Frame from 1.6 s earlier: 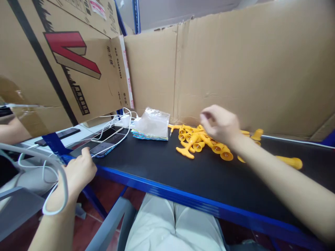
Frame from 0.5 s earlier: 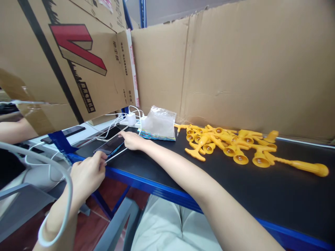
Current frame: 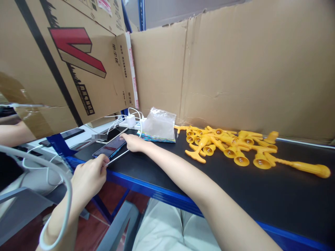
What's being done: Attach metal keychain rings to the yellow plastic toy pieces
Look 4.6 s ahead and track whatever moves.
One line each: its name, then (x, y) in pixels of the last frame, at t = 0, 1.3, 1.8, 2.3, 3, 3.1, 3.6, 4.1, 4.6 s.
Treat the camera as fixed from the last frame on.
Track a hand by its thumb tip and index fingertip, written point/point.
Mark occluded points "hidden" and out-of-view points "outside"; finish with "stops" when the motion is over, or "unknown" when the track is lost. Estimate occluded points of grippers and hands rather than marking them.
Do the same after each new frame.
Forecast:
white charging cable: (116, 158) (104, 166) stops
yellow T-handle corkscrew: hidden hidden hidden (196, 132) (197, 129) (198, 129) (197, 128) (198, 124) (194, 124)
yellow plastic corkscrew sleeve: hidden hidden hidden (208, 130) (213, 129) (214, 129) (214, 128) (216, 126) (219, 126)
left hand: (104, 164)/(108, 162) (190, 121)/(190, 121) (204, 141)/(196, 143) (200, 137)/(199, 134) (202, 130)/(203, 129) (202, 130)/(202, 129) (201, 129)/(204, 129) (202, 127)/(204, 122) (194, 127)/(196, 114)
right hand: (129, 145)/(119, 139) (236, 122)/(224, 114) (219, 138)/(212, 135) (217, 136)/(211, 125) (217, 134)/(214, 125) (217, 134)/(215, 125) (219, 133)/(217, 125) (222, 132)/(218, 124) (225, 130)/(221, 122)

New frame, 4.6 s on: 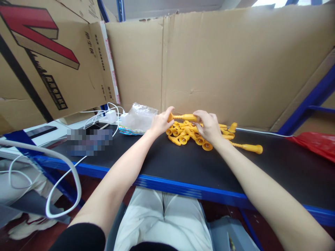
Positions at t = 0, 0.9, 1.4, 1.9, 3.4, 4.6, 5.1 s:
yellow plastic corkscrew sleeve: (191, 118) (191, 122) (191, 125) (191, 125) (194, 124) hidden hidden
left hand: (172, 120)/(173, 108) (172, 123)/(173, 113) (173, 125)/(175, 114) (174, 126)/(175, 115) (172, 125)/(172, 119) (169, 122)/(168, 118) (169, 120)/(169, 116)
right hand: (195, 121)/(192, 115) (191, 125)/(189, 116) (189, 127)/(186, 121) (188, 128)/(186, 123) (191, 127)/(190, 123) unknown

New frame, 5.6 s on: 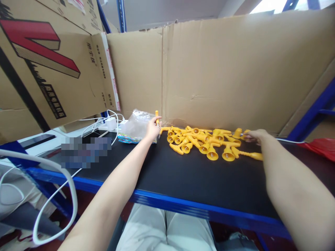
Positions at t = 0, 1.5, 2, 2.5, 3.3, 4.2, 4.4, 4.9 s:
yellow T-handle corkscrew: (157, 120) (161, 129) (164, 127) (162, 128) (160, 129) stops
yellow T-handle corkscrew: (235, 152) (235, 152) (235, 152) (213, 145) (180, 135) (179, 133) stops
yellow plastic corkscrew sleeve: (257, 156) (257, 156) (257, 156) (230, 145) (200, 133) (196, 133) stops
left hand: (161, 123)/(162, 118) (162, 134)/(164, 130) (168, 125)/(169, 124) (170, 128)/(174, 128) (187, 134)/(188, 123) (181, 135)/(183, 130) (180, 135)/(180, 130) (179, 137)/(179, 131)
right hand: (242, 128)/(243, 130) (217, 128)/(217, 127) unknown

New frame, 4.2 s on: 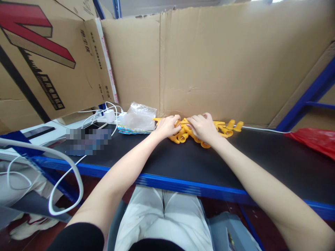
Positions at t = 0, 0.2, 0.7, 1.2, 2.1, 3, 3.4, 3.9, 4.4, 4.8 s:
right hand: (188, 124)/(188, 121) (189, 124)/(187, 120) (189, 127)/(187, 124) (187, 130)/(184, 125) (187, 130)/(185, 125) (188, 131)/(186, 127) (188, 131)/(186, 127) (189, 130)/(187, 127) (187, 130)/(185, 127) (189, 129)/(188, 126)

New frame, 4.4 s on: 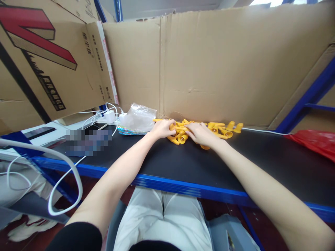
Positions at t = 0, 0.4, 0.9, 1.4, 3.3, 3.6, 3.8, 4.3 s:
yellow plastic corkscrew sleeve: (191, 129) (192, 128) (200, 124) (251, 132) (246, 127) stops
right hand: (187, 131)/(185, 128) (189, 130)/(188, 127) (201, 124)/(199, 122) (244, 131)/(250, 131) (246, 133)/(245, 131) (241, 132)/(240, 131) (240, 133)/(240, 131) (243, 133)/(243, 132)

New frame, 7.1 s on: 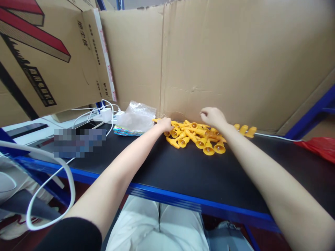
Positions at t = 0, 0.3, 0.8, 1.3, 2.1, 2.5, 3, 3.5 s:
yellow corkscrew with sleeve: hidden (181, 126) (175, 123) (176, 116) (180, 115) (180, 125) (180, 130) (180, 128)
left hand: (174, 128)/(171, 125) (172, 129)/(171, 127) (172, 115)/(172, 117) (175, 111)/(176, 114) (170, 116)/(177, 110) (171, 129)/(175, 124) (170, 133)/(174, 129) (169, 132)/(173, 127)
right hand: (204, 114)/(200, 117) (186, 124)/(182, 125) (182, 125)/(177, 125) (178, 109)/(170, 115) (188, 122)/(182, 119) (189, 130)/(186, 126) (188, 134)/(187, 132) (188, 133)/(186, 128)

